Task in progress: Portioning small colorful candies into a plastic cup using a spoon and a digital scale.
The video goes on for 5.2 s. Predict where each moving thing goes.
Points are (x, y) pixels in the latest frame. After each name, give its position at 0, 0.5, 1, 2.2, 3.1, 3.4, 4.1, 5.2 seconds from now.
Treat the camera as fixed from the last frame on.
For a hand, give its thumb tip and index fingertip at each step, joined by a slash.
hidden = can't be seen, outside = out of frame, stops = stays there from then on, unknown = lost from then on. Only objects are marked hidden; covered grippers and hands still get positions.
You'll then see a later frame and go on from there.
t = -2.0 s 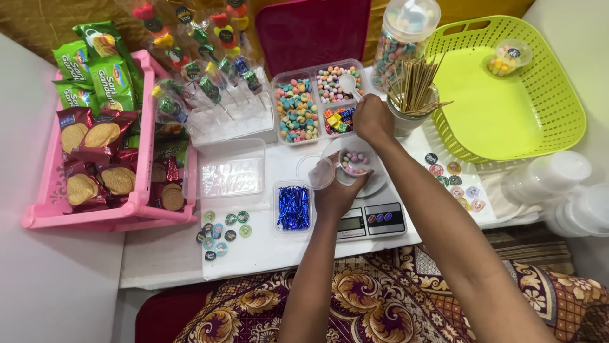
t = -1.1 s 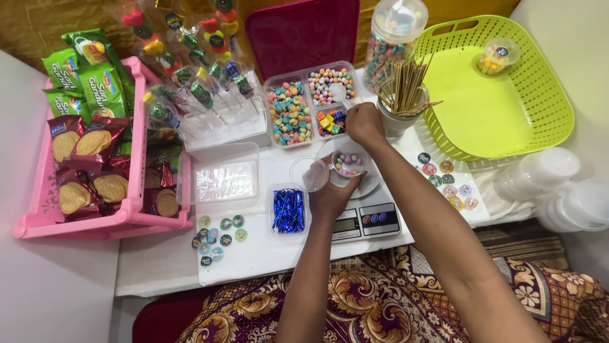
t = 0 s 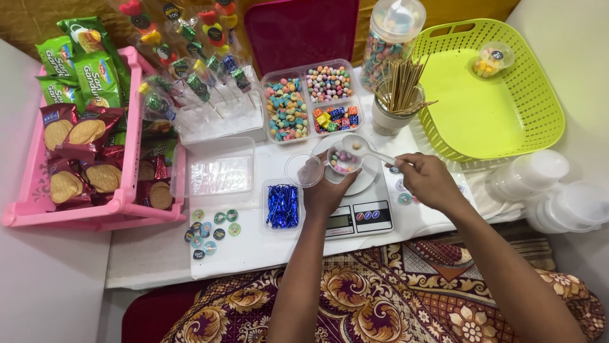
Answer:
white plastic spoon: (376, 154) (372, 163) (368, 166) (369, 163) (347, 100) (323, 98) (348, 96) (347, 109)
right hand: (403, 166)/(394, 168) (392, 173)/(390, 170) (391, 169)/(385, 163) (389, 164)/(386, 162) (359, 113)/(358, 108) (334, 111)/(333, 105) (353, 113)/(355, 110) (359, 119)/(353, 123)

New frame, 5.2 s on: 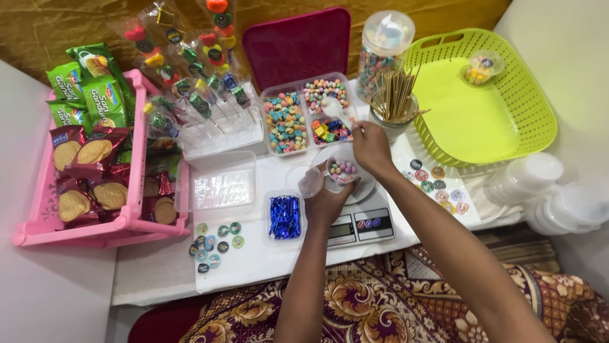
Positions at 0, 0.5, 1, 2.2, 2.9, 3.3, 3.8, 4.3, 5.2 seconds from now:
white plastic spoon: (344, 117) (375, 164) (367, 171) (369, 169) (364, 165) (359, 162) (360, 158) (369, 152) (361, 127)
right hand: (356, 127)/(351, 130) (396, 172)/(391, 171) (389, 175)/(386, 167) (388, 174)/(382, 164) (381, 165)/(375, 158) (377, 158)/(371, 153) (380, 155)/(373, 149) (388, 149)/(384, 144) (387, 126)/(386, 123)

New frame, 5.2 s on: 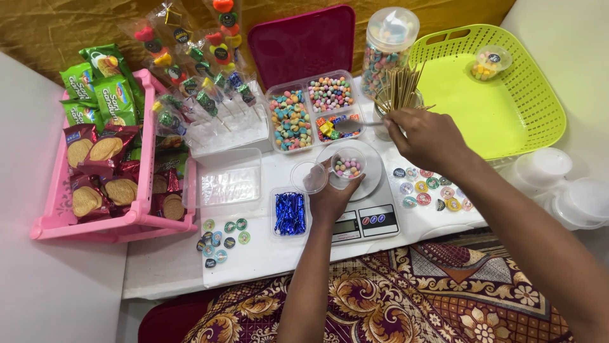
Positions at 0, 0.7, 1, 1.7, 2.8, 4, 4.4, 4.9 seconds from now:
white plastic spoon: (366, 125) (342, 102) (344, 102) (341, 104) (337, 97) (316, 112) (328, 101) (334, 109)
right hand: (392, 123)/(391, 121) (354, 117)/(354, 109) (353, 109)/(351, 113) (353, 109)/(346, 115) (352, 117)/(350, 106) (328, 117)/(335, 125) (333, 111)/(343, 123) (344, 115)/(359, 125)

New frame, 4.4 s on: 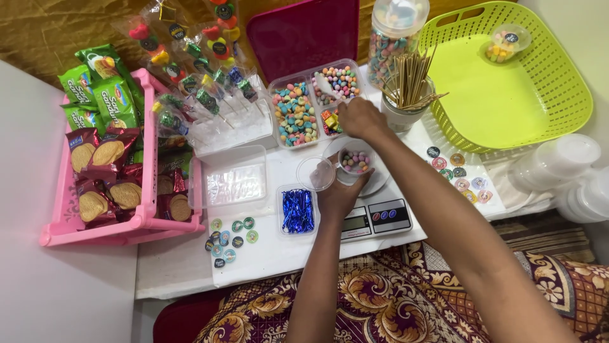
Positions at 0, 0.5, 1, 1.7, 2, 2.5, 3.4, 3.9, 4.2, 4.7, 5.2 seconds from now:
white plastic spoon: (334, 94) (341, 103) (352, 98) (354, 95) (352, 97) (351, 100) (379, 162) (377, 168) (380, 165) (360, 109) (352, 89)
right hand: (339, 105)/(351, 117) (351, 109)/(367, 119) (359, 105)/(371, 109) (364, 107)/(367, 109) (360, 105)/(362, 117) (363, 107)/(358, 123) (403, 168)/(408, 168) (402, 173)/(404, 171) (405, 168)/(407, 167) (376, 131)/(379, 127) (360, 108)/(362, 103)

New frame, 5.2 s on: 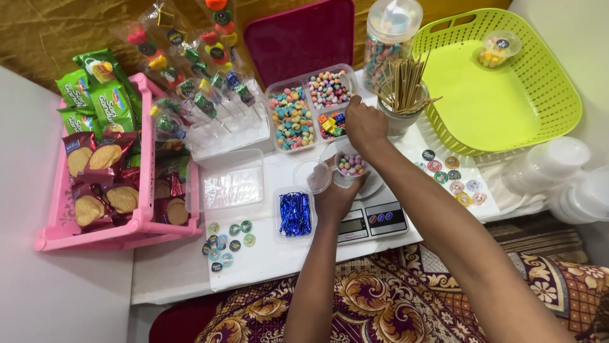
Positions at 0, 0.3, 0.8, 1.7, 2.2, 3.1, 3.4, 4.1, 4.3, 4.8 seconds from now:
white plastic spoon: (349, 92) (349, 94) (346, 101) (375, 164) (374, 168) (357, 118) (337, 105) (352, 91) (347, 92) (347, 96)
right hand: (357, 110)/(359, 106) (357, 115)/(360, 111) (355, 109)/(348, 117) (400, 172)/(393, 176) (401, 175)/(396, 174) (373, 136)/(372, 132) (353, 122)/(352, 119) (357, 104)/(359, 91) (354, 107)/(355, 93) (354, 114)/(355, 116)

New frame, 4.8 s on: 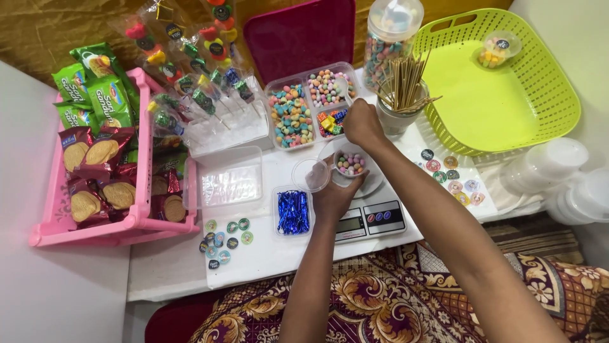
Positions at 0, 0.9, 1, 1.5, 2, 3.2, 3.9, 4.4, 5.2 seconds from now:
white plastic spoon: (347, 95) (347, 106) (351, 124) (378, 165) (370, 125) (343, 96) (357, 121) (376, 163) (364, 171)
right hand: (354, 114)/(355, 115) (363, 118)/(355, 128) (373, 135)/(367, 146) (407, 170)/(401, 172) (390, 143)/(391, 143) (348, 108)/(350, 114) (379, 134)/(370, 142) (403, 173)/(395, 175) (383, 187)/(379, 170)

